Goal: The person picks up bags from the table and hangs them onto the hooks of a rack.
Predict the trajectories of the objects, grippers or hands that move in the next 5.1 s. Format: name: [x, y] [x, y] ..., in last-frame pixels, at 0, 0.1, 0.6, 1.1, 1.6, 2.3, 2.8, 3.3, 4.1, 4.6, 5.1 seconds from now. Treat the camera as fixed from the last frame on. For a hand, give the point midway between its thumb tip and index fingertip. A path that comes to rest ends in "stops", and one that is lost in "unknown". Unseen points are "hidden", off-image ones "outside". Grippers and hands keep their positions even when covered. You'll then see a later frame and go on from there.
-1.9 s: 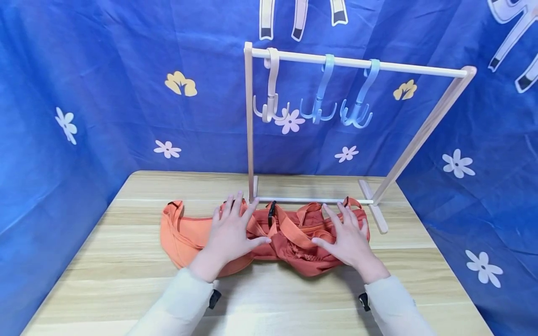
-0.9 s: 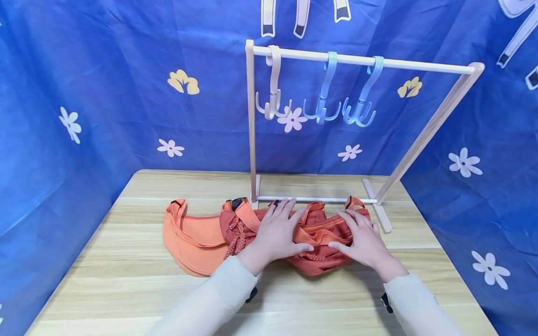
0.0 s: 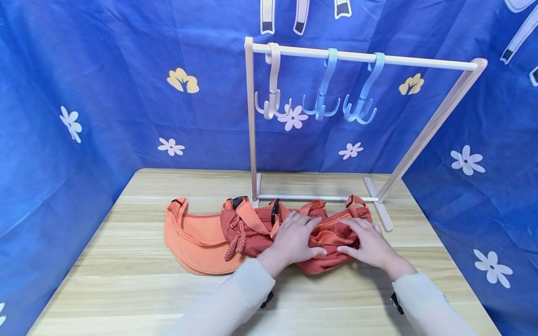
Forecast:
dark red waist bag with orange strap: [328, 245] [328, 245] [328, 245] [329, 246] [329, 246] [330, 246] [332, 247] [334, 246] [346, 254] [362, 236] [364, 211]
left hand: [310, 235] [309, 236] [308, 242] [308, 243] [310, 238] [316, 233] [322, 222] [330, 200] [344, 164] [358, 149] [360, 119]
right hand: [325, 236] [325, 237] [326, 243] [329, 244] [334, 239] [343, 232] [351, 221] [361, 200] [376, 162] [387, 143] [389, 115]

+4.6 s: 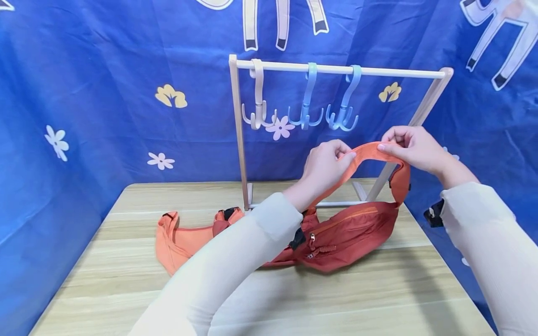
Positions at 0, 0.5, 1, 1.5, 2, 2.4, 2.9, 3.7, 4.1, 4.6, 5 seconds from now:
dark red waist bag with orange strap: [348, 237] [350, 213] [353, 205] [349, 203] [349, 209] [350, 211] [347, 213] [340, 214] stops
left hand: [341, 155] [341, 126] [339, 111] [338, 114] [336, 116] [336, 121] [337, 132] [327, 152] [309, 162] [283, 182] [265, 196]
right hand: [368, 148] [368, 121] [362, 103] [356, 104] [355, 111] [355, 117] [363, 123] [369, 136] [362, 149] [347, 169] [330, 186]

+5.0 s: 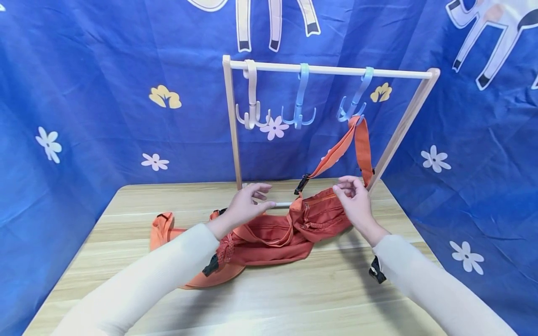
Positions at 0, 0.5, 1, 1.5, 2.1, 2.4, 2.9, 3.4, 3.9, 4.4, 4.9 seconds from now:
dark red waist bag with cord zipper pulls: [265, 241] [265, 241] [265, 241] [265, 241] [265, 241] [261, 240] [261, 240] [260, 242] [259, 244] [255, 246] [247, 247]
left hand: [260, 195] [246, 204] [242, 215] [241, 224] [239, 233] [237, 235] [236, 234] [231, 226] [224, 216] [221, 203] [210, 186]
right hand: [323, 184] [296, 208] [274, 223] [257, 234] [255, 237] [255, 237] [255, 237] [249, 230] [243, 216] [241, 199] [232, 183]

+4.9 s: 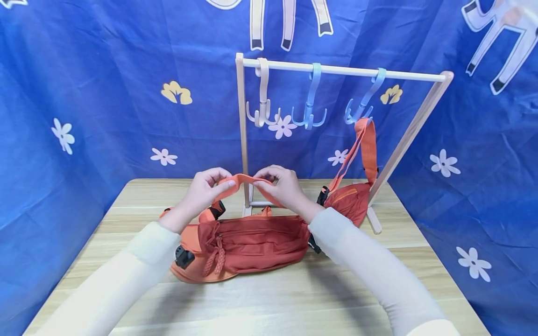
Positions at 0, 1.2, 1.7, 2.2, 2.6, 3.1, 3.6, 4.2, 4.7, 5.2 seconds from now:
dark red waist bag with cord zipper pulls: [256, 244] [241, 233] [246, 228] [259, 222] [270, 222] [289, 222] [308, 223] [319, 221] stops
left hand: [219, 182] [207, 145] [209, 128] [219, 115] [236, 113] [263, 108] [284, 110] [291, 109] [290, 109] [290, 116]
right hand: [240, 180] [228, 141] [232, 123] [243, 112] [260, 110] [285, 105] [305, 104] [311, 104] [308, 106] [307, 114]

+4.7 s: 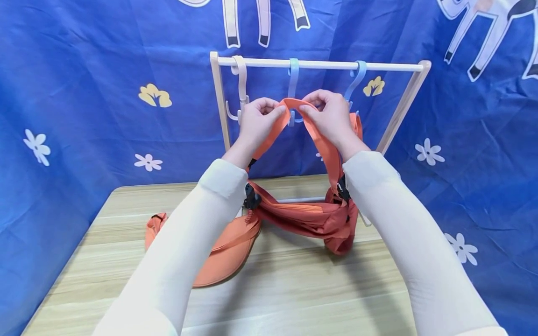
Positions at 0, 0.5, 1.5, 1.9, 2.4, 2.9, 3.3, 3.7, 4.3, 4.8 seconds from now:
dark red waist bag with cord zipper pulls: [299, 219] [299, 221] [293, 228] [268, 235] stops
left hand: [269, 107] [271, 114] [269, 121] [258, 123] [242, 131] [212, 142] [192, 160] [178, 185] [175, 215] [179, 239]
right hand: [288, 103] [288, 111] [293, 114] [288, 104] [266, 98] [237, 119] [221, 144] [210, 176] [202, 212] [200, 236]

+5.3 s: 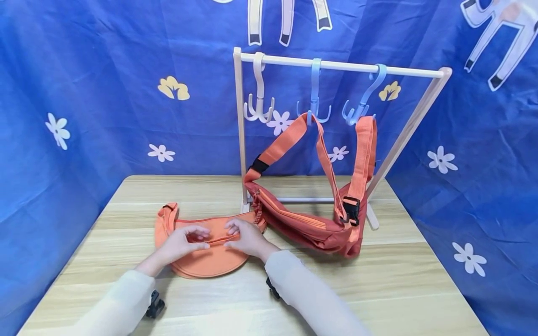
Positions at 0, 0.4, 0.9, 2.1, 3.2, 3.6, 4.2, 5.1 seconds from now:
orange crescent bag: [209, 246] [209, 246] [209, 245] [192, 260] [161, 281] [181, 265] [206, 250] [247, 222]
left hand: [194, 239] [193, 244] [188, 245] [158, 221] [140, 177] [148, 167] [172, 155] [213, 129]
right hand: [210, 237] [213, 240] [209, 242] [177, 229] [150, 195] [162, 181] [198, 164] [242, 132]

